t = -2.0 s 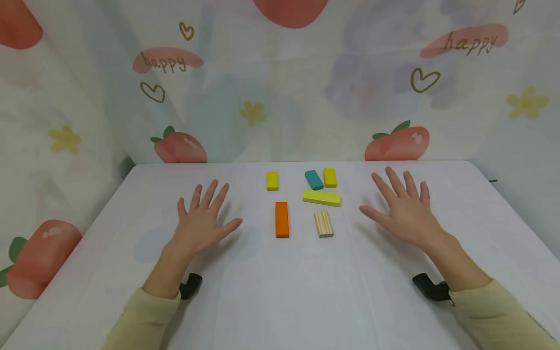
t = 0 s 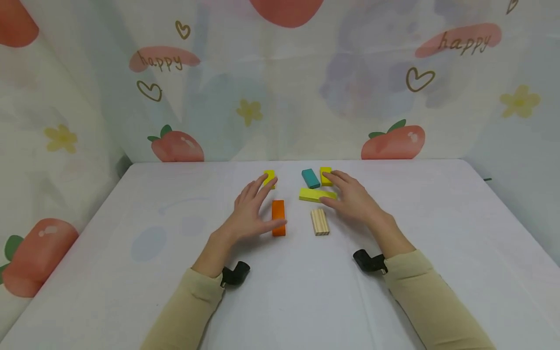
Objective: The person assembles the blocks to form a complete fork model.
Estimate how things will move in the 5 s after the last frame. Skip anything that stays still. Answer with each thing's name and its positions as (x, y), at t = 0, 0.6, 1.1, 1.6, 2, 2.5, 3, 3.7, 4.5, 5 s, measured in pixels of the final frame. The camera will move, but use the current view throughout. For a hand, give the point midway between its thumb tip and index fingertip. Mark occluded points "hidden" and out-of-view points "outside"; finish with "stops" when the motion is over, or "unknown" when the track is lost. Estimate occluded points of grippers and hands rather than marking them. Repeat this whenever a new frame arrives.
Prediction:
long orange block: (278, 218) (278, 218) (278, 218) (279, 218) (279, 218) (279, 218) (281, 217) (288, 219) (299, 220) (299, 221)
long yellow block: (318, 196) (318, 196) (318, 196) (318, 196) (318, 195) (317, 195) (313, 194) (307, 194) (300, 194) (300, 195)
left hand: (291, 199) (294, 210) (293, 217) (291, 220) (291, 220) (292, 220) (293, 219) (301, 221) (311, 222) (311, 223)
right hand: (333, 187) (332, 193) (334, 198) (335, 198) (336, 198) (336, 197) (331, 195) (325, 195) (319, 195) (318, 195)

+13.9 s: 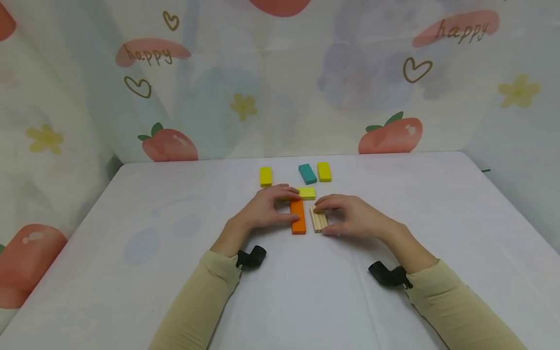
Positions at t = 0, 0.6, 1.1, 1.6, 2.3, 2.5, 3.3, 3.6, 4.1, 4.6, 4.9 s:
natural wood block: (319, 220) (319, 219) (318, 218) (316, 219) (309, 224) (309, 226) (306, 230) (305, 232) (303, 235) (302, 239) (301, 243)
right hand: (328, 221) (327, 220) (326, 219) (324, 221) (318, 228) (318, 231) (315, 235) (314, 236) (313, 239) (311, 243) (310, 246)

